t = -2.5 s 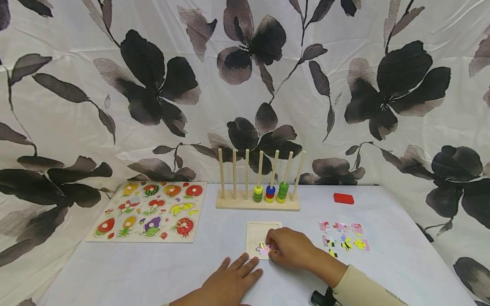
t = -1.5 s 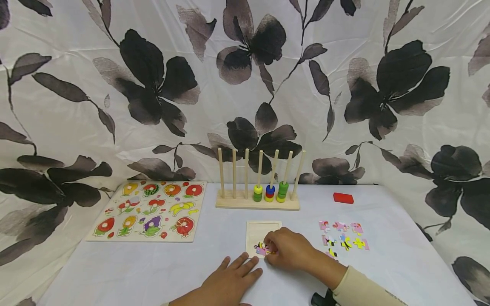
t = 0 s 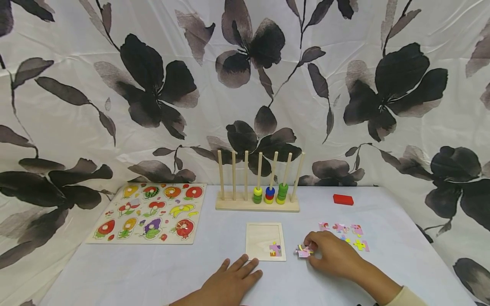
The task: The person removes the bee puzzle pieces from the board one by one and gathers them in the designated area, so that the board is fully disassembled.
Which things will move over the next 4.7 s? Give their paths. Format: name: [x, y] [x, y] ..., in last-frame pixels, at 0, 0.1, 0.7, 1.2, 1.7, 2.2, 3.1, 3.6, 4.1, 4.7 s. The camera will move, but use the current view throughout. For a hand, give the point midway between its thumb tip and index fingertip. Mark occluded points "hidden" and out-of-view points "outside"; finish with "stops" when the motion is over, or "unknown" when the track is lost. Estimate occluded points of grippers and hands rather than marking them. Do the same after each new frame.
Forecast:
pink jigsaw piece with bee stripes: [303, 252] [306, 252] [323, 253] [338, 254] [346, 257] [352, 260] [348, 258] hidden hidden [352, 259]
right hand: [300, 251] [303, 251] [320, 252] [332, 253] [340, 258] [344, 261] [338, 256] [312, 247] [289, 247] [270, 252]

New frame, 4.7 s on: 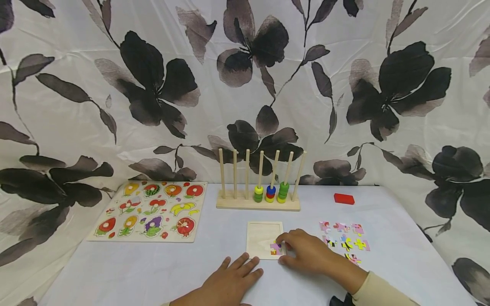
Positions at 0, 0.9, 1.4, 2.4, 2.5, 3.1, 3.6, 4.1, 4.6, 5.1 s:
pink corner jigsaw piece with orange spot: [276, 249] [276, 248] [276, 248] [305, 245] [309, 246] [327, 247] [342, 249] [352, 251] [364, 256] [369, 260]
right hand: [270, 251] [267, 249] [271, 247] [299, 245] [304, 245] [320, 247] [334, 248] [345, 251] [358, 258] [363, 263]

